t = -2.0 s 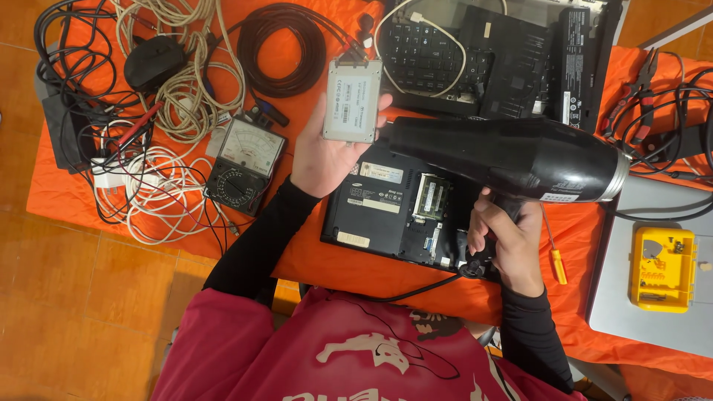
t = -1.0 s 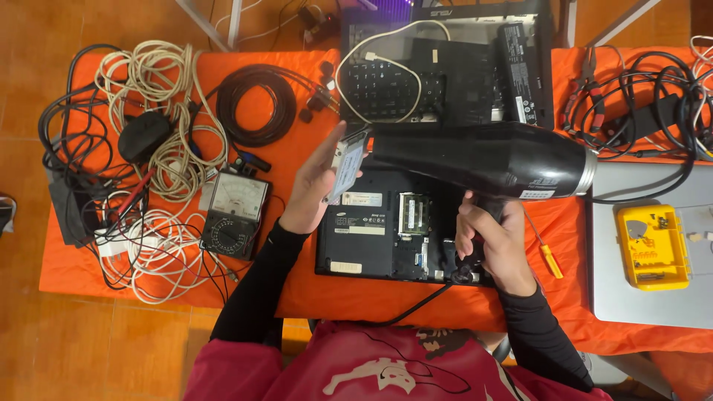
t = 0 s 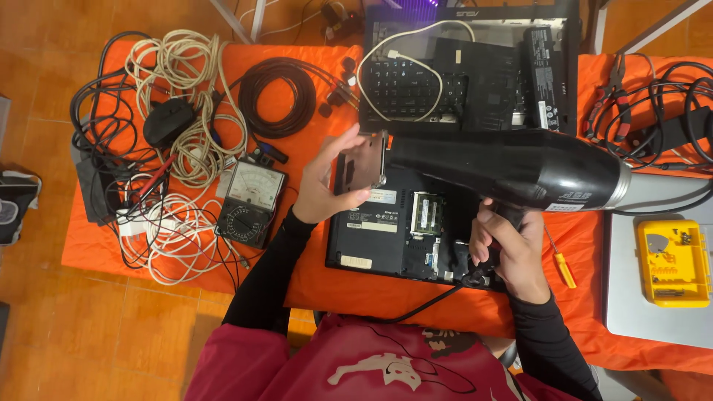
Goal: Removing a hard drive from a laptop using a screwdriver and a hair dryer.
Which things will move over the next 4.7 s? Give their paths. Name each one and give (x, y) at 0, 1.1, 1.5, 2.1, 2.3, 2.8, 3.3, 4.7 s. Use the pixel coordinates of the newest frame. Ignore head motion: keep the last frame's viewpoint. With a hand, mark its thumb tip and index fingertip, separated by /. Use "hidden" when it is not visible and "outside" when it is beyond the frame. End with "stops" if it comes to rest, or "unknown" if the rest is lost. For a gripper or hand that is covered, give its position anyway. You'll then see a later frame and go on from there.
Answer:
black hair dryer: (520, 168) (520, 172) (516, 168) (510, 170) (509, 172) (500, 175) (503, 170) (504, 161)
silver hard drive in metal caddy: (363, 163) (352, 162) (343, 162) (332, 139) (331, 134) (333, 138) (333, 143) (352, 147)
left hand: (366, 193)/(353, 127) (349, 190)/(338, 114) (332, 184)/(343, 124) (304, 139)/(320, 101) (306, 140)/(315, 102) (330, 148)/(313, 112) (321, 156)/(315, 116) (326, 153)/(352, 120)

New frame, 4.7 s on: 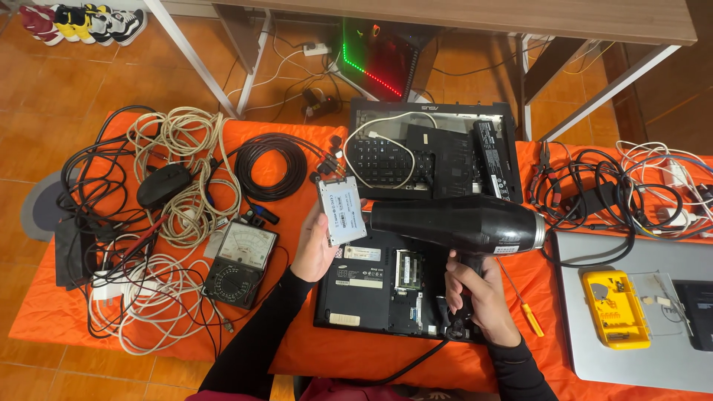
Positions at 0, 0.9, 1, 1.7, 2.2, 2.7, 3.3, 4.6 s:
silver hard drive in metal caddy: (342, 211) (345, 211) (345, 211) (343, 214) (341, 214) (343, 216) (341, 220) (347, 226)
left hand: (321, 215)/(341, 189) (320, 216)/(344, 190) (321, 217)/(347, 191) (321, 218)/(346, 198) (318, 218)/(343, 196) (320, 217)/(347, 199) (318, 216)/(348, 203) (336, 229)/(351, 203)

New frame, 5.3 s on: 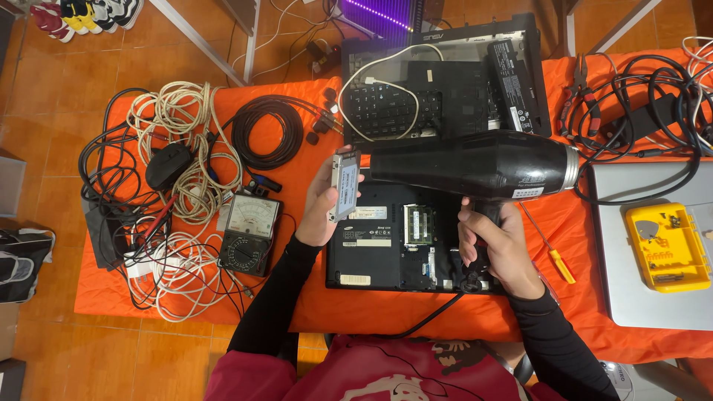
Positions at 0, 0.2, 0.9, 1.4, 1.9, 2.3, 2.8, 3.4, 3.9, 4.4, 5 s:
silver hard drive in metal caddy: (345, 185) (347, 186) (350, 176) (346, 184) (345, 180) (347, 181) (335, 162) (337, 159) (349, 178) (335, 172) (328, 167)
left hand: (331, 192)/(348, 152) (332, 193)/(351, 154) (345, 199)/(355, 164) (329, 190)/(360, 178) (317, 179)/(354, 165) (324, 182)/(352, 155) (344, 188)/(321, 142) (345, 179)/(314, 142) (342, 192)/(338, 156) (308, 184)/(343, 152) (302, 168)/(332, 149)

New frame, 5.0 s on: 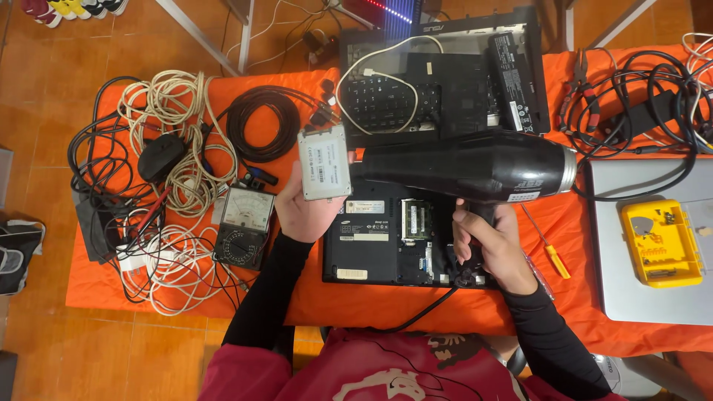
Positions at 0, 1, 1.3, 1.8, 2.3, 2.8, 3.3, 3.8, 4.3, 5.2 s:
black hair dryer: (479, 166) (476, 170) (477, 174) (479, 175) (485, 170) (490, 165) (493, 167) (494, 166) (491, 169) (494, 156)
silver hard drive in metal caddy: (324, 163) (319, 164) (320, 158) (325, 158) (333, 167) (341, 168) (357, 181) (336, 164) (332, 159) (292, 137)
left hand: (298, 164)/(329, 144) (304, 176)/(325, 143) (329, 168)/(321, 137) (351, 180)/(325, 142) (359, 184)/(313, 141) (361, 185)/(324, 147) (361, 190)/(341, 152) (325, 196)/(341, 166) (312, 174)/(337, 151) (283, 154)/(270, 130)
right hand: (459, 214)/(457, 207) (454, 218)/(452, 212) (453, 222)/(451, 216) (453, 221)/(453, 215) (459, 217)/(458, 207) (466, 215)/(466, 205) (468, 216)/(467, 206) (470, 213)/(469, 204) (468, 215)/(465, 206) (474, 204)/(472, 193)

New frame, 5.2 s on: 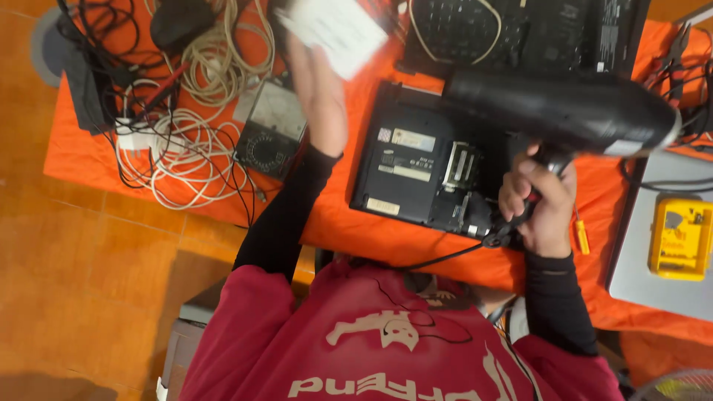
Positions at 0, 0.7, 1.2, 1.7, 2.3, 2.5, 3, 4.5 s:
black hair dryer: (566, 114) outside (285, 9) stops
silver hard drive in metal caddy: (336, 30) (250, 15) (303, 9) (430, 77) (427, 106) (430, 111) (430, 117) (452, 112)
left hand: (322, 50)/(309, 13) (234, 51)/(219, 32) (285, 43)/(275, 5) (441, 98)/(423, 46) (424, 133)/(435, 68) (427, 147)/(438, 74) (433, 155)/(427, 91) (440, 137)/(433, 92)
right hand: (531, 163)/(531, 149) outside/(314, 6) (357, 18)/(346, 32) (451, 111)/(450, 102) (441, 143)/(456, 117) (446, 140)/(464, 115) (463, 139)/(469, 118) (471, 136)/(468, 126)

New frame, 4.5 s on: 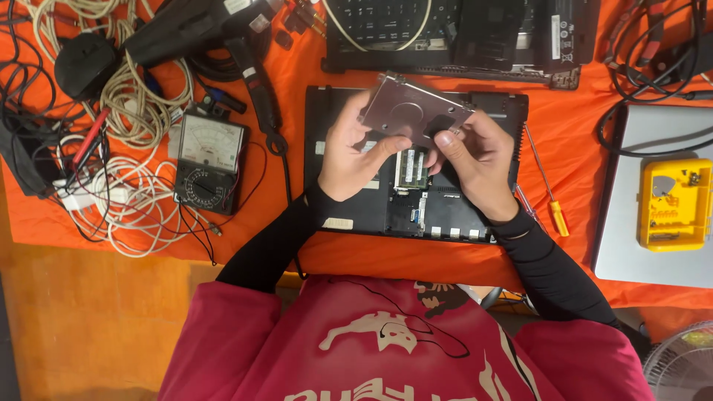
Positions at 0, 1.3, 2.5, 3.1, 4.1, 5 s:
silver hard drive in metal caddy: (416, 113) (398, 161) (413, 168) (416, 175) (392, 135) (396, 123)
left hand: (406, 142)/(390, 92) (399, 160)/(408, 115) (416, 191)/(416, 118) (417, 188)/(417, 116) (394, 138)/(390, 90) (395, 120)/(366, 68)
right hand: (441, 138)/(437, 124) (385, 198)/(422, 112) (397, 200)/(430, 133) (398, 205)/(432, 132) (557, 227)/(567, 217) unknown

